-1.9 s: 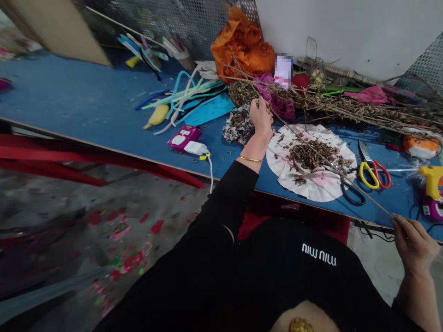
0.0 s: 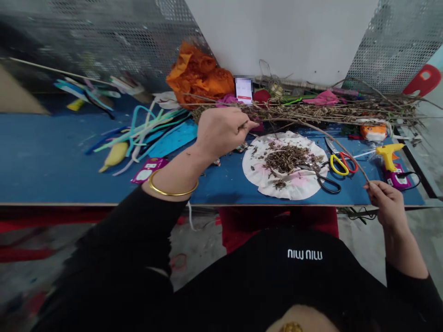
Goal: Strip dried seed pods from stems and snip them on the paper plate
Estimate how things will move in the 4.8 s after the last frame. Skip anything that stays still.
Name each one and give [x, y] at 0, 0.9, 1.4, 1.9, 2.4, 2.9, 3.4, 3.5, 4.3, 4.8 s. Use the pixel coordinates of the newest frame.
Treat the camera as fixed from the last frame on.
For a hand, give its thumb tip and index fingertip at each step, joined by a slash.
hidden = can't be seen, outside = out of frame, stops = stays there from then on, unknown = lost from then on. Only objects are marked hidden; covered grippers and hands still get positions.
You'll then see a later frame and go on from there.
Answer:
long dried plant stem: [305, 125] [311, 6] [364, 29] [370, 78] hidden hidden hidden hidden hidden hidden
left hand: [256, 122]/[238, 134] [291, 54]/[295, 82] [282, 97]/[285, 114] [273, 152]/[279, 146] [274, 146]/[269, 155] [270, 157]/[273, 158] [260, 162]/[265, 166] [260, 165]/[263, 168] [266, 171]/[265, 170] [266, 172]/[264, 171]
right hand: [367, 183]/[364, 188] [300, 146]/[296, 147] [388, 89]/[378, 93] [396, 72]/[405, 73] [345, 110]/[350, 102] [332, 181]/[329, 166] [332, 175]/[326, 164] [332, 173]/[326, 163] [336, 178]/[328, 166] [335, 181]/[329, 170]

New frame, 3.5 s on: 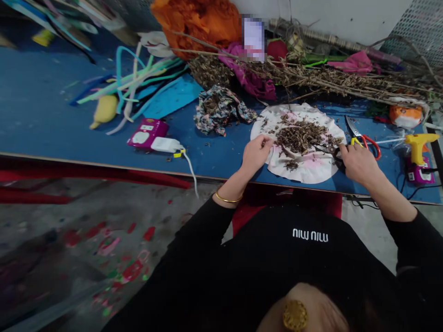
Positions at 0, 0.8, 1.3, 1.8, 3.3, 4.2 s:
black-handled scissors: [336, 158] [338, 157] [342, 161] [339, 168] [357, 182] [343, 166]
handful of dried seed pods: [300, 137] [300, 137] [300, 137] [300, 137] [300, 137] [315, 134]
left hand: [271, 141]/[273, 144] [276, 148]/[274, 147] [276, 149]/[273, 148] [275, 136]/[275, 140] [272, 136]/[269, 138] [324, 149]/[324, 133]
right hand: [349, 160]/[342, 147] [351, 165]/[343, 151] [350, 168]/[344, 156] [335, 178]/[336, 158] [358, 190]/[358, 175] [339, 175]/[348, 162]

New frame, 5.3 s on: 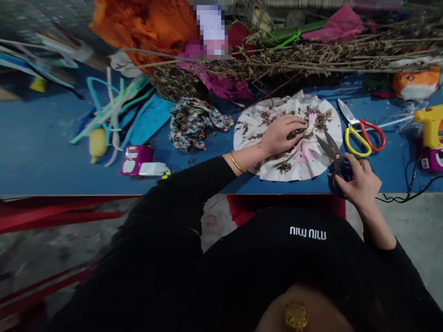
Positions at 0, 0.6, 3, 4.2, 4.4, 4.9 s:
handful of dried seed pods: [294, 133] [293, 134] [270, 117] [271, 123] [271, 122] [270, 126]
left hand: [305, 136]/[306, 129] [303, 131]/[299, 130] [278, 101]/[282, 90] unknown
right hand: [336, 171]/[345, 155] [337, 174]/[343, 156] [259, 105]/[257, 100] [263, 118]/[262, 104] [262, 119]/[261, 102] [259, 120]/[257, 105]

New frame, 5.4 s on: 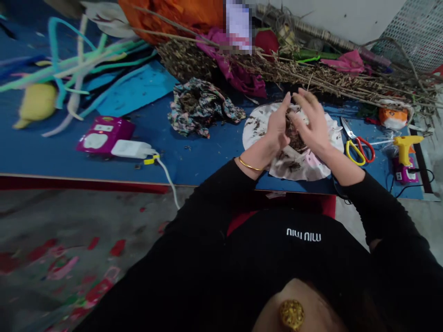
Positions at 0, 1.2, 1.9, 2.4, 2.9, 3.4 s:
handful of dried seed pods: [294, 131] [284, 113] [269, 105] [258, 100] [258, 101] [265, 106]
thin dried twig: hidden [302, 84] [312, 85] [322, 74] [375, 63] [395, 49]
left hand: [285, 91]/[297, 102] [294, 92]/[291, 104] unknown
right hand: [292, 109]/[292, 96] [316, 56]/[316, 75] [351, 33]/[345, 54] [364, 32]/[352, 52] [413, 37]/[396, 53] [425, 31]/[412, 48]

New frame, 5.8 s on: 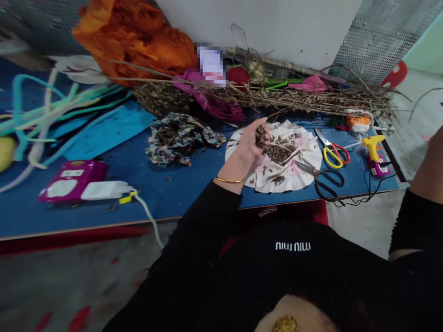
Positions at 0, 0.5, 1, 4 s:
left hand: [266, 113]/[262, 123] [258, 106]/[259, 119] unknown

